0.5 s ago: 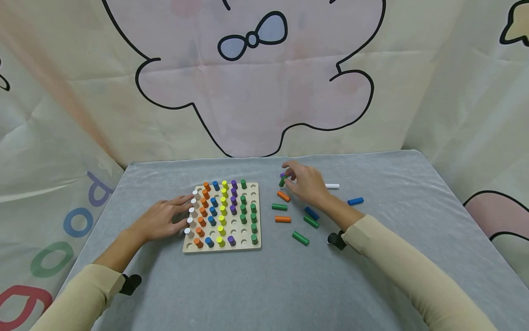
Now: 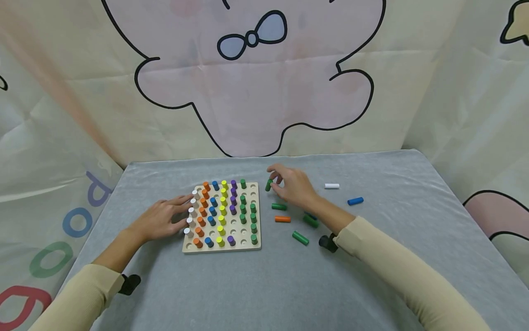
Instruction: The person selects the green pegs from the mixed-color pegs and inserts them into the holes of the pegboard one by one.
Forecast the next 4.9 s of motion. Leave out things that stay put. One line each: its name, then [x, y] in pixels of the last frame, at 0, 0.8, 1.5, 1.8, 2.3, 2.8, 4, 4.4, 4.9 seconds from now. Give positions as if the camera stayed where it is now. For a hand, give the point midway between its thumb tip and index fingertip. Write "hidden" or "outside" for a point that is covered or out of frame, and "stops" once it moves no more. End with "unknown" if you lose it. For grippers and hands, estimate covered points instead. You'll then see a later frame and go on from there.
green peg: [269, 185] [255, 196] stops
green peg: [279, 207] [279, 207] [279, 207] [279, 207] [279, 207] [279, 207] [277, 205] [276, 200] [271, 199]
right hand: [272, 178] [258, 189] [255, 193] [261, 191] [281, 192] [286, 201] [284, 204] [279, 197] [271, 194]

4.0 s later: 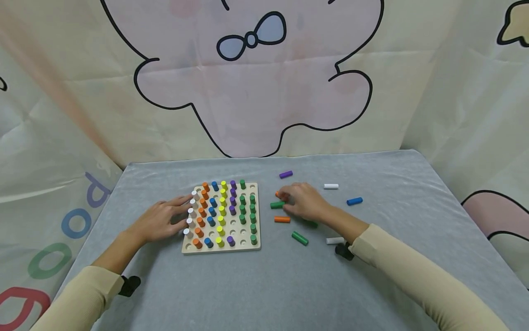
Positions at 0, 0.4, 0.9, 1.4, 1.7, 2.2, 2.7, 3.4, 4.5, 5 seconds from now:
green peg: [277, 205] [275, 200] [271, 199] [264, 189] [257, 186] [253, 188] stops
right hand: [284, 204] [279, 197] [270, 194] [263, 183] [256, 180] [251, 182] [250, 185] [259, 188] [313, 217] [317, 223]

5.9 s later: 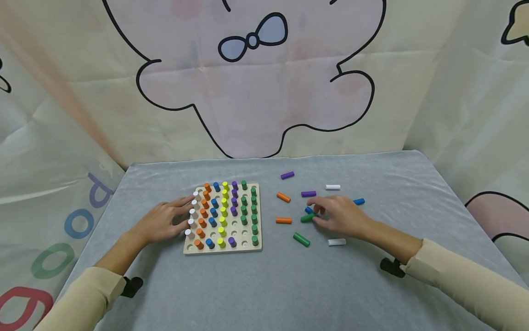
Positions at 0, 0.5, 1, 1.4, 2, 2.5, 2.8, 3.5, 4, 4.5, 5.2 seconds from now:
green peg: [308, 218] [300, 216] [291, 205] [283, 195] [267, 180] [257, 179] [254, 181] stops
right hand: [314, 215] [301, 213] [291, 202] [281, 190] [267, 177] [258, 175] [255, 176] [254, 176] [253, 177] [266, 180] [297, 222]

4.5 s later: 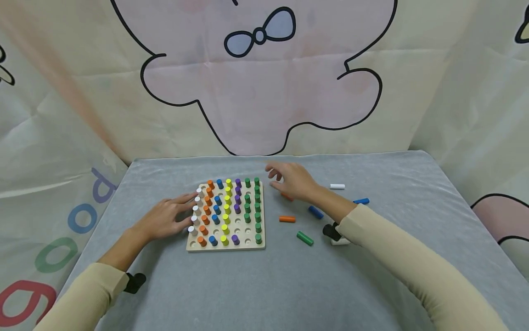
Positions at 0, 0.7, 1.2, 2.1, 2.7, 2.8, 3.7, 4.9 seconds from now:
green peg: [305, 238] [305, 238] [303, 237] [306, 234] [305, 228] [304, 227] [289, 209] [252, 183]
right hand: [270, 178] [302, 221] [308, 237] [312, 234] [307, 225] [305, 224] [289, 207] [252, 177]

